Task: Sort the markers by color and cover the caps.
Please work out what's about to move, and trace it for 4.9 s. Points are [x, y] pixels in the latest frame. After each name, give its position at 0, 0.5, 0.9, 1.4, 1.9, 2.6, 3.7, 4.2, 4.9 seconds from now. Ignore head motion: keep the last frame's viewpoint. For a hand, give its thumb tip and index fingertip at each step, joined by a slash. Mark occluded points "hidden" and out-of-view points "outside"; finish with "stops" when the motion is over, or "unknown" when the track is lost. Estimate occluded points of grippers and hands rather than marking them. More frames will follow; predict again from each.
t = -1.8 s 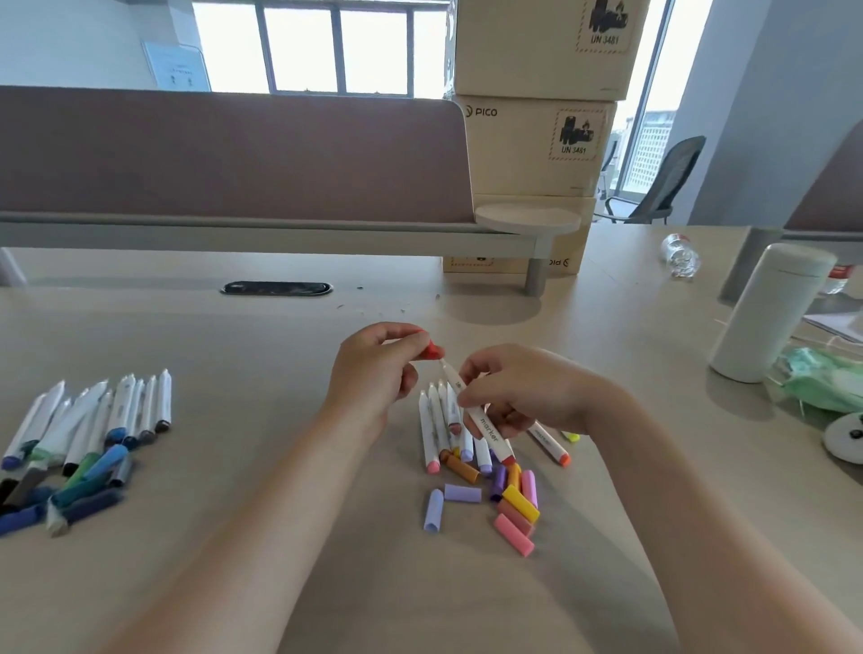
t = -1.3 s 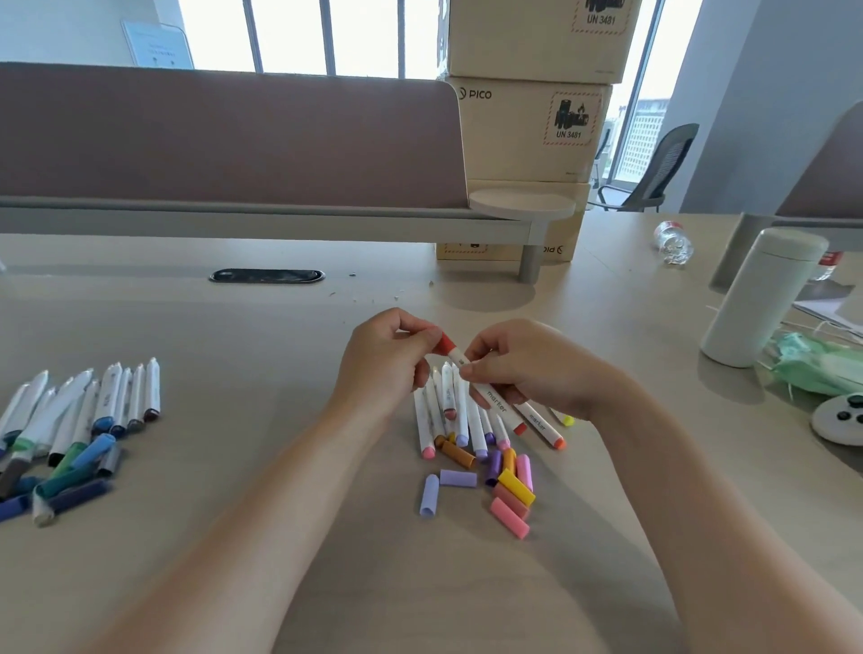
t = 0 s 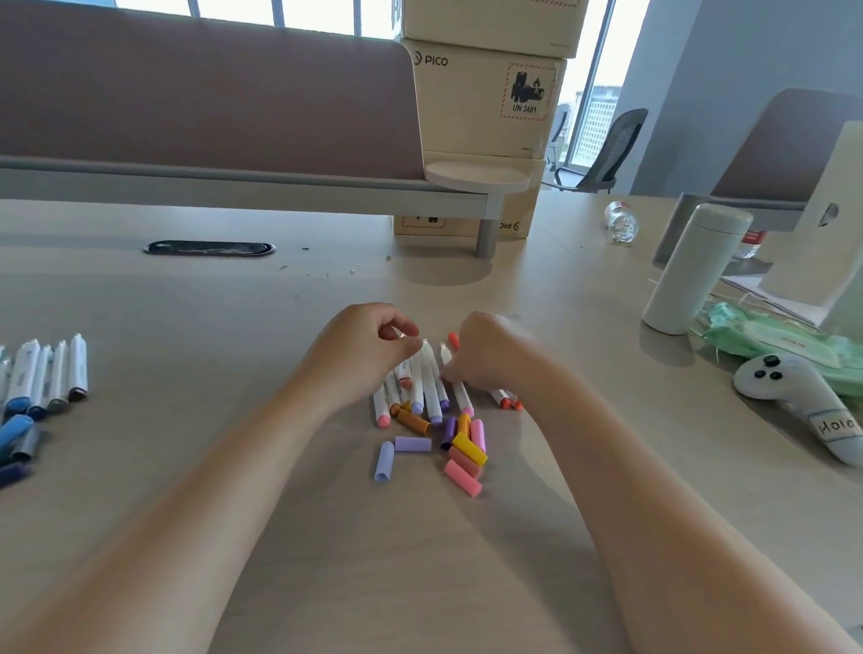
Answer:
white marker with light pink end: [457, 383] [490, 354] [493, 351] [488, 345] [452, 345] [453, 363] [486, 391] stops
light pink marker cap: [477, 434] [477, 434] [479, 435] [466, 391] [393, 312] [405, 324] [445, 339] stops
white marker with purple end: [437, 382] [437, 382] [437, 382] [437, 382] [437, 382] [437, 382] [437, 382] [439, 376] [465, 350]
left hand: [420, 330]/[420, 327] [500, 416]/[488, 403] [496, 428]/[483, 421] [473, 378]/[459, 375] [400, 308]/[400, 309] [393, 305]/[400, 316] [413, 324]/[416, 329] [414, 323]/[415, 330] [453, 428]/[459, 410]
right hand: [444, 361]/[464, 363] [469, 344]/[496, 356] [478, 339]/[502, 348] [474, 333]/[494, 346] [442, 339]/[439, 346] [424, 350]/[425, 360] [441, 355]/[457, 360] [437, 369]/[457, 367] [453, 346]/[480, 360]

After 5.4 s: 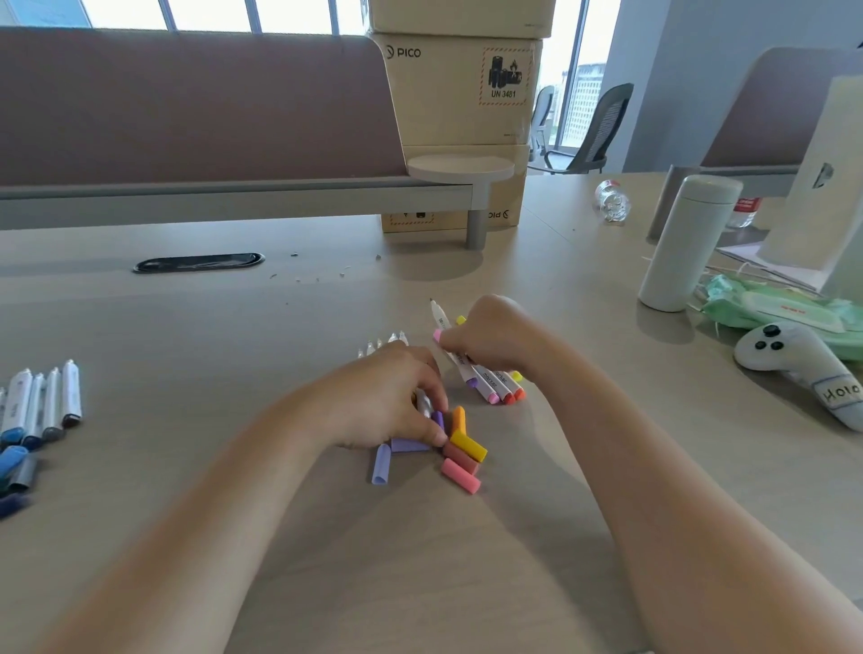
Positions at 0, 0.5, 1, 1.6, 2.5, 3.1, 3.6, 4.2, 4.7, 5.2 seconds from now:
white marker with purple end: [453, 344] [430, 346] [418, 373] [440, 350] [472, 394] stops
dark purple marker cap: [438, 421] [377, 315] [374, 313] [405, 306] [432, 344] stops
white marker with lavender end: [401, 379] [401, 379] [401, 379] [401, 379] [401, 379] [440, 367] [426, 355] [406, 385] [420, 366] [451, 377]
lavender marker cap: [410, 445] [410, 445] [410, 445] [410, 445] [410, 445] [417, 442] [380, 348] [361, 320] [381, 317] [425, 340]
left hand: [450, 433]/[454, 412] [395, 327]/[384, 306] [369, 319]/[368, 306] [379, 307]/[381, 282] [419, 369]/[407, 374] [425, 448]/[421, 435] [388, 329]/[396, 326] [350, 305]/[365, 317] [368, 301]/[386, 313] [386, 319]/[398, 323]
right hand: [440, 336]/[471, 354] [430, 351]/[423, 341] [406, 365]/[401, 362] [416, 335]/[425, 341] [418, 373]/[444, 379] [435, 353]/[464, 361] [426, 348]/[437, 359] [402, 374]/[397, 391] [395, 347]/[406, 363] [429, 349]/[444, 354]

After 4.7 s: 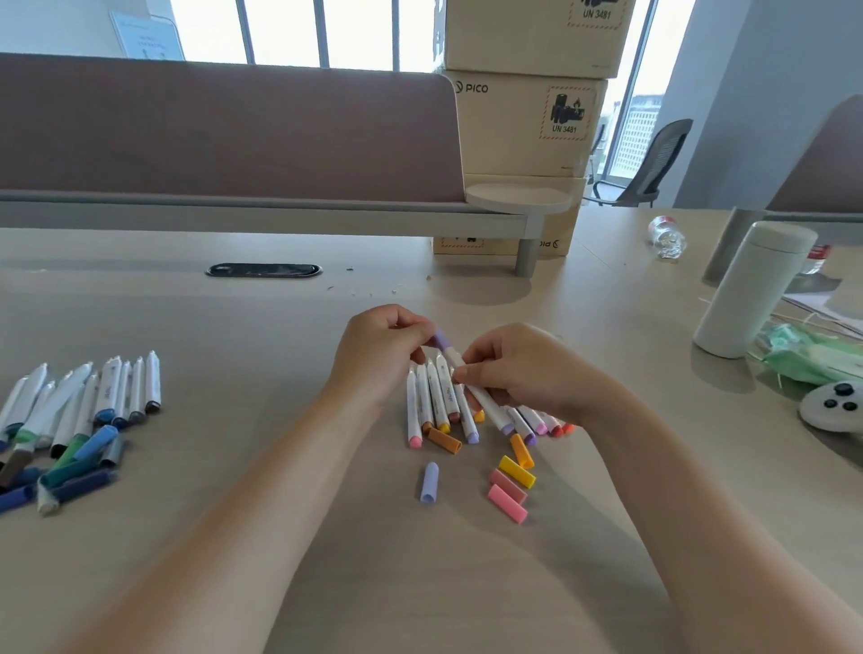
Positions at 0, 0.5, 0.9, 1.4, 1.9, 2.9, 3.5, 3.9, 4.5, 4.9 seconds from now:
white marker with lavender end: [480, 392] [502, 404] [508, 412] [508, 412] [508, 412] hidden hidden hidden hidden hidden
lavender marker cap: [440, 340] [475, 364] [476, 366] [476, 366] [476, 366] hidden hidden hidden hidden hidden
white marker with orange end: [468, 395] [468, 395] [470, 390] [496, 364] [512, 358] [467, 403] [471, 403] [476, 398] [497, 411] [502, 428]
orange marker cap: [520, 450] [520, 450] [520, 450] [520, 450] [524, 437] [418, 341] [426, 342] [432, 347] [468, 368] [464, 367]
left hand: [428, 323]/[445, 336] [444, 342]/[454, 347] [444, 350]/[453, 357] [489, 398]/[481, 406] [528, 444]/[506, 434] [414, 338]/[415, 334] [421, 336]/[422, 332] [421, 336]/[432, 336] [437, 362]/[432, 370] [453, 444]/[412, 444]
right hand: [450, 369]/[458, 385] [478, 373]/[492, 380] [465, 380]/[484, 391] [492, 363]/[520, 378] [503, 363]/[530, 373] [448, 386]/[453, 396] [450, 385]/[455, 398] [441, 370]/[454, 380] [487, 387]/[484, 387] [456, 393]/[482, 397]

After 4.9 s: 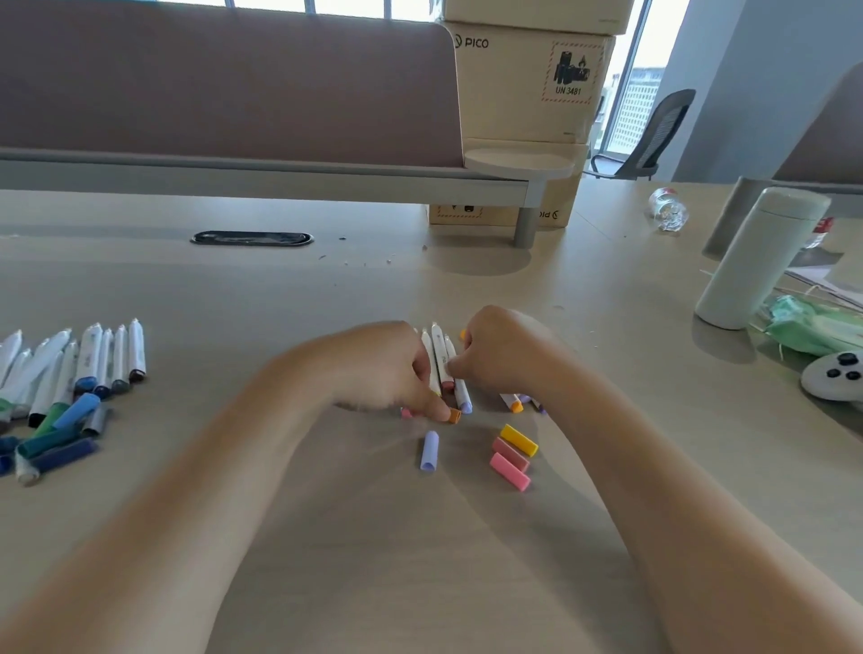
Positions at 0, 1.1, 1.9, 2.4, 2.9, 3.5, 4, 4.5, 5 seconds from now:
white marker with periwinkle end: [458, 382] [453, 336] [429, 369] [441, 354] [475, 374] [489, 376] [503, 379] stops
periwinkle marker cap: [429, 450] [404, 337] [399, 314] [419, 302] [455, 335] stops
white marker with dusty rose end: [441, 357] [441, 357] [441, 357] [441, 357] [441, 357] [434, 346] [497, 324] [496, 323] [489, 330]
dusty rose marker cap: [511, 454] [511, 454] [511, 454] [511, 454] [511, 454] [511, 454] [511, 454] [514, 459] [464, 327]
left hand: [454, 412]/[412, 412] [400, 327]/[405, 344] [387, 300]/[395, 305] [413, 300]/[426, 297] [404, 297]/[414, 308] [408, 297]/[414, 310] [503, 429]/[508, 424] [519, 457]/[524, 447] [465, 323]/[476, 317]
right hand: [456, 361]/[483, 365] [463, 341]/[474, 367] [429, 367]/[419, 358] [433, 342]/[435, 342] [477, 353]/[478, 341] [448, 355]/[463, 360] [498, 337]/[512, 350] [491, 336]/[509, 349] [486, 333]/[490, 334]

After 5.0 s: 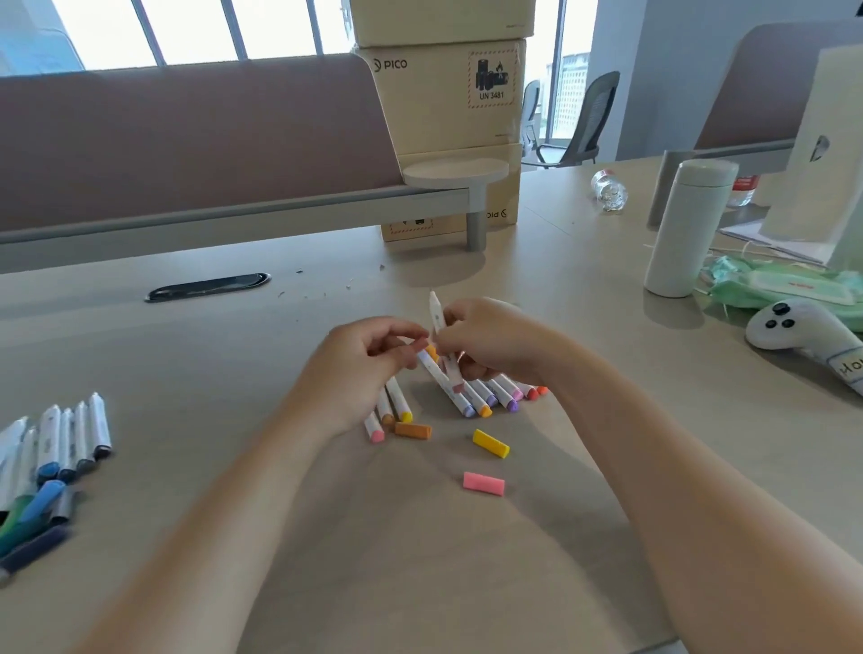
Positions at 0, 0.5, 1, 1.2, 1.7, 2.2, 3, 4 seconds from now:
white marker with dusty rose end: [445, 342] [417, 391] [414, 401] [416, 388] [413, 387] [436, 394] stops
dusty rose marker cap: [418, 345] [361, 326] [380, 343] [381, 343] [385, 339] [411, 356] stops
white marker with yellow end: [398, 399] [398, 399] [398, 399] [398, 399] [398, 399] [398, 399] [402, 350] [373, 358]
left hand: [419, 341]/[428, 334] [361, 321]/[370, 310] [365, 325]/[371, 322] [365, 326]/[369, 325] [367, 330]/[384, 325] [397, 356]/[379, 372] [404, 345]/[383, 383] [390, 353]/[391, 367]
right hand: [443, 346]/[447, 346] [405, 383]/[413, 384] [398, 390]/[408, 398] [391, 372]/[399, 386] [389, 368]/[397, 359] [418, 366]/[438, 367] [437, 349]/[454, 363] [449, 338]/[460, 349]

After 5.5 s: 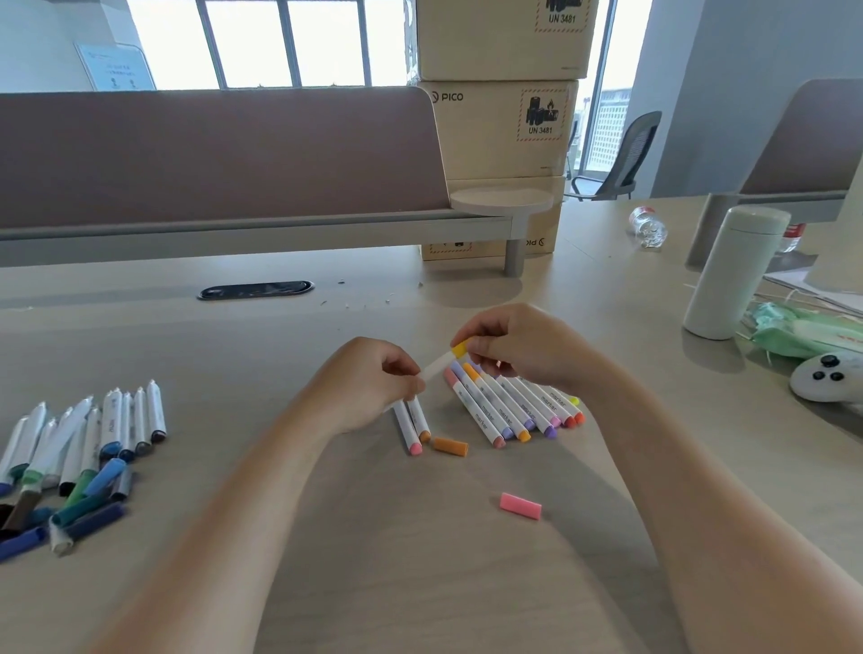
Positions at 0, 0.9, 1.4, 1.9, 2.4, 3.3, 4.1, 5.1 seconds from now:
white marker with yellow end: [433, 369] [470, 380] [470, 417] stops
yellow marker cap: [460, 348] [462, 326] [440, 373] stops
white marker with brown end: [418, 418] [418, 418] [418, 418] [423, 378] [394, 378] [415, 397] [433, 388] [452, 419]
brown marker cap: [449, 446] [449, 446] [449, 446] [449, 446] [452, 407] [457, 344] [440, 328] [434, 384]
left hand: [426, 378]/[427, 380] [431, 351]/[425, 378] [432, 381]/[401, 400] [412, 379]/[401, 404] [391, 366]/[387, 388] [422, 388]/[427, 386] [432, 365]/[434, 379] [390, 406]/[375, 433]
right hand: [468, 341]/[454, 346] [460, 328]/[464, 323] [434, 374]/[436, 354] [440, 375]/[449, 376] [430, 447]/[448, 435] [464, 330]/[464, 333] [434, 340]/[441, 325] [464, 383]/[476, 385]

